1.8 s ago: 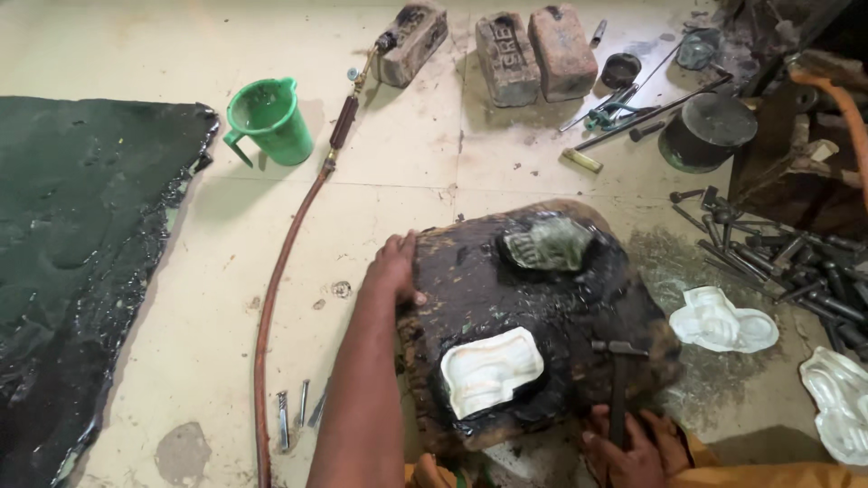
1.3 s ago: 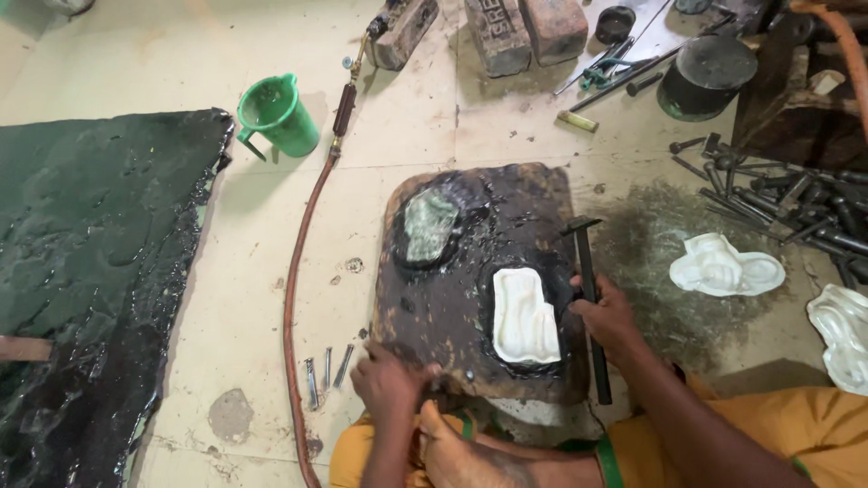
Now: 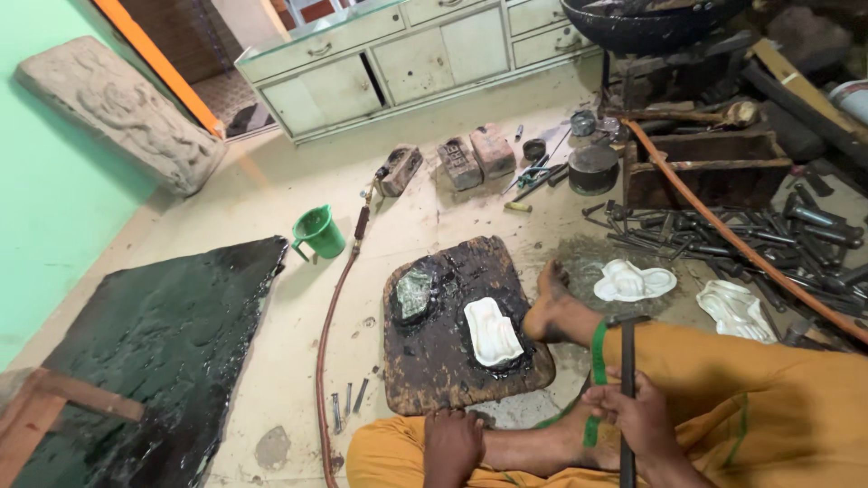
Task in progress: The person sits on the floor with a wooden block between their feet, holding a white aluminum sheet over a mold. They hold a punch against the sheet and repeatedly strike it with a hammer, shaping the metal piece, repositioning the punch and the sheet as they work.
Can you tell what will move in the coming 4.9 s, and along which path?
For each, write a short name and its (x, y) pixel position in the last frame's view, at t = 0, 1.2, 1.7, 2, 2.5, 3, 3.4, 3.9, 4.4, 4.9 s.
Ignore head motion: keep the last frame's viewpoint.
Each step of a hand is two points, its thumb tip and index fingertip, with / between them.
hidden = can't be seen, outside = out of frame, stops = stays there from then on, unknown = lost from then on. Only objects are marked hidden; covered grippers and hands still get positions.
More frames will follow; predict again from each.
black-handled hammer: (628, 393) (554, 375) (554, 375) (554, 375) (554, 375) (582, 394) (578, 388) (622, 397) (516, 264) (474, 273)
short yellowish punch: (518, 207) (518, 207) (520, 212) (530, 229) (497, 371) (494, 438) (453, 424) (429, 293) (490, 288) (482, 292)
left hand: (481, 422)/(471, 423) (418, 423)/(397, 410) unknown
right hand: (604, 388)/(609, 370) (564, 392)/(559, 374) (534, 236)/(526, 209) (535, 237)/(533, 235) (581, 445)/(572, 421) outside/(630, 424) (629, 444)/(621, 405) (679, 411)/(674, 383) (572, 301)/(565, 267) (533, 287)/(522, 270)

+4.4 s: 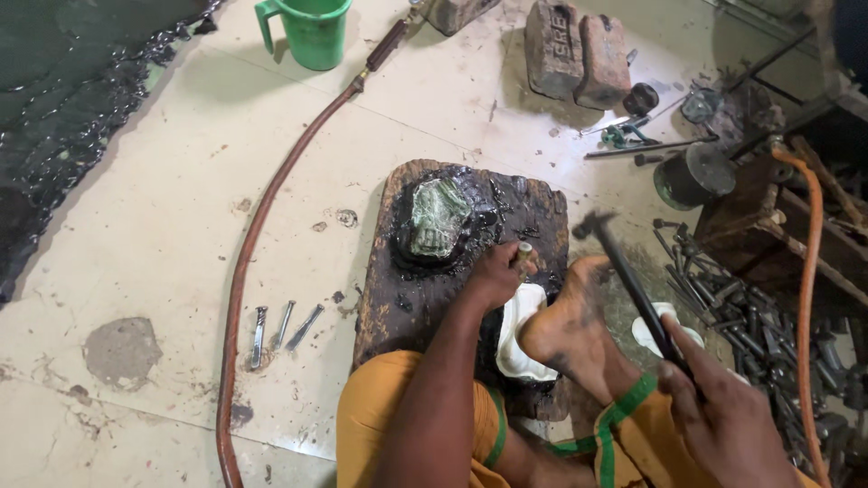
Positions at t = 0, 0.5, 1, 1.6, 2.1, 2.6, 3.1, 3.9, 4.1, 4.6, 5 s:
black-handled hammer: (637, 296) (574, 272) (650, 222) (568, 262) (565, 319) (609, 339) (585, 320) (782, 420) (751, 448) (640, 395) (543, 363)
short yellowish punch: (523, 256) (518, 260) (509, 262) (499, 272) (492, 283) (493, 294) (492, 297) (491, 299) (487, 299) (461, 303) (475, 331)
left hand: (529, 261)/(530, 256) (529, 267)/(530, 264) (519, 268)/(519, 264) (505, 277)/(506, 269) (511, 287)/(502, 276) (517, 297)/(503, 283) (501, 303)/(503, 289) (496, 303)/(495, 295) (492, 302)/(494, 293) (471, 305)/(462, 293) (499, 345)/(475, 323)
right hand: (664, 373)/(675, 323) (629, 329)/(621, 294) (660, 316)/(654, 269) (628, 352)/(620, 295) (629, 381)/(619, 323) (639, 392)/(634, 340) (637, 399)/(632, 345) (735, 485)/(746, 446) outside/(733, 477) (636, 457)/(647, 413) (565, 427)/(553, 377)

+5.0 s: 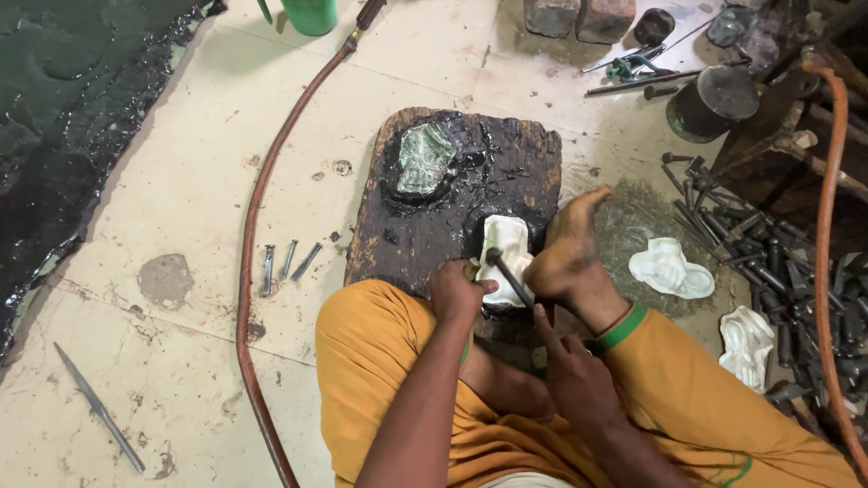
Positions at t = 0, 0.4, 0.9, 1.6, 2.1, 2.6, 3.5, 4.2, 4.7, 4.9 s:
black-handled hammer: (521, 290) (528, 273) (640, 336) (654, 341) (525, 354) (534, 354) (580, 364) (625, 221) (579, 255) (612, 291)
short yellowish punch: (471, 271) (474, 266) (475, 255) (505, 486) (438, 437) (443, 411) (448, 251) (503, 224) stops
left hand: (496, 285)/(474, 266) (504, 286)/(471, 266) (497, 270)/(463, 239) (594, 446)/(567, 382) (510, 154)/(390, 134) (510, 151)/(400, 140) (476, 259)/(442, 220) (511, 240)/(505, 225) (509, 243)/(503, 228) (509, 241)/(498, 229)
right hand: (556, 358)/(542, 310) (581, 353)/(553, 300) (641, 405)/(656, 365) (631, 390)/(647, 364) (552, 401)/(543, 373) (560, 410)/(552, 362) (585, 419)/(596, 386) (631, 321)/(639, 269) (624, 328)/(633, 281) (633, 324)/(648, 276)

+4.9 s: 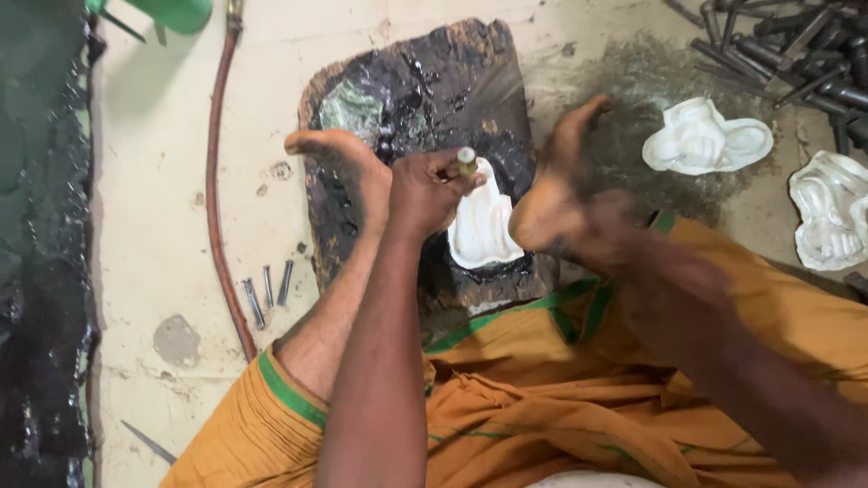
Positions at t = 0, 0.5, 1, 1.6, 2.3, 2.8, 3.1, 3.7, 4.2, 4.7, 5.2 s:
black-handled hammer: (604, 210) (562, 160) (644, 179) (542, 190) (555, 186) (690, 185) (611, 198) (582, 199) (565, 199) (696, 174) (572, 191)
short yellowish punch: (467, 164) (456, 168) (419, 140) (480, 150) (482, 152) (485, 157) (451, 128) (491, 168) (485, 160) (477, 158) (490, 165)
left hand: (482, 178)/(466, 166) (477, 180)/(457, 171) (438, 155)/(436, 135) (481, 150)/(486, 133) (482, 153)/(491, 132) (475, 165)/(493, 148) (466, 141)/(473, 128) (492, 175)/(494, 152) (488, 175)/(488, 145) (490, 180)/(478, 155) (504, 187)/(494, 158)
right hand: (642, 243)/(645, 177) (620, 252)/(606, 197) (642, 278)/(654, 222) (600, 266)/(599, 230) (595, 275)/(597, 247) (627, 280)/(651, 233) (607, 283)/(630, 237) (606, 295)/(634, 246) (601, 295)/(619, 249) (645, 265)/(669, 215) (610, 271)/(608, 235)

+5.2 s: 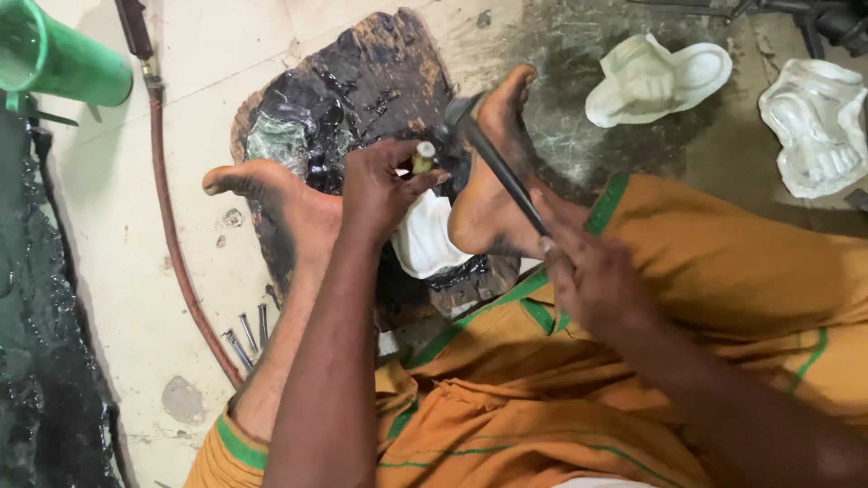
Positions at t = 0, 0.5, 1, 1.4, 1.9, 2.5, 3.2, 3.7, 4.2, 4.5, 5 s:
black-handled hammer: (502, 169) (597, 130) (516, 187) (500, 178) (488, 181) (474, 162) (453, 167) (434, 201) (454, 196) (429, 187) (443, 232)
short yellowish punch: (423, 159) (433, 158) (428, 137) (417, 154) (425, 159) (407, 158) (386, 173) (382, 188) (382, 201) (386, 207) (392, 205)
left hand: (444, 178)/(427, 150) (447, 180)/(436, 152) (442, 161)/(433, 135) (422, 172)/(427, 153) (420, 172)/(428, 163) (405, 171)/(414, 160) (389, 180)/(393, 161) (385, 195)/(387, 176) (391, 203)/(381, 189) (394, 208)/(387, 195) (396, 219)/(394, 205)
right hand: (563, 245)/(549, 209) (571, 245)/(568, 207) (543, 264)/(539, 215) (547, 260)/(543, 206) (554, 261)/(549, 211) (559, 232)/(546, 173) (535, 250)/(511, 193) (548, 261)/(504, 207) (568, 259)/(522, 230) (561, 270)/(511, 242) (570, 275)/(505, 255)

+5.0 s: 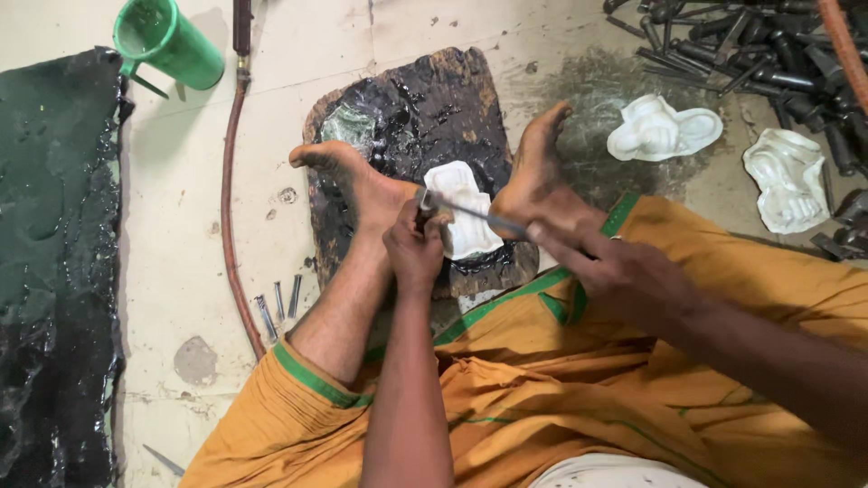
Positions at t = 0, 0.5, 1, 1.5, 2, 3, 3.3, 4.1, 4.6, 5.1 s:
black-handled hammer: (488, 218) (494, 244) (520, 200) (538, 157) (564, 196) (539, 213) (560, 198) (546, 219) (539, 226) (522, 234)
short yellowish punch: (431, 207) (429, 236) (430, 236) (440, 181) (432, 173) (464, 184) (463, 184) (466, 175) (464, 187) (468, 197)
left hand: (433, 220)/(433, 207) (436, 238)/(430, 225) (430, 226)/(419, 214) (459, 189)/(441, 175) (448, 179)/(440, 166) (469, 201)/(471, 177) (464, 197)/(469, 174) (465, 186)/(471, 164) (464, 208)/(467, 187) (466, 214)/(473, 194)
right hand: (589, 268)/(541, 239) (586, 279)/(551, 252) (601, 266)/(567, 221) (594, 225)/(573, 164) (580, 257)/(583, 210) (566, 281)/(572, 234) (570, 273)/(577, 233) (563, 286)/(572, 237) (556, 292)/(564, 248) (557, 301)/(568, 255)

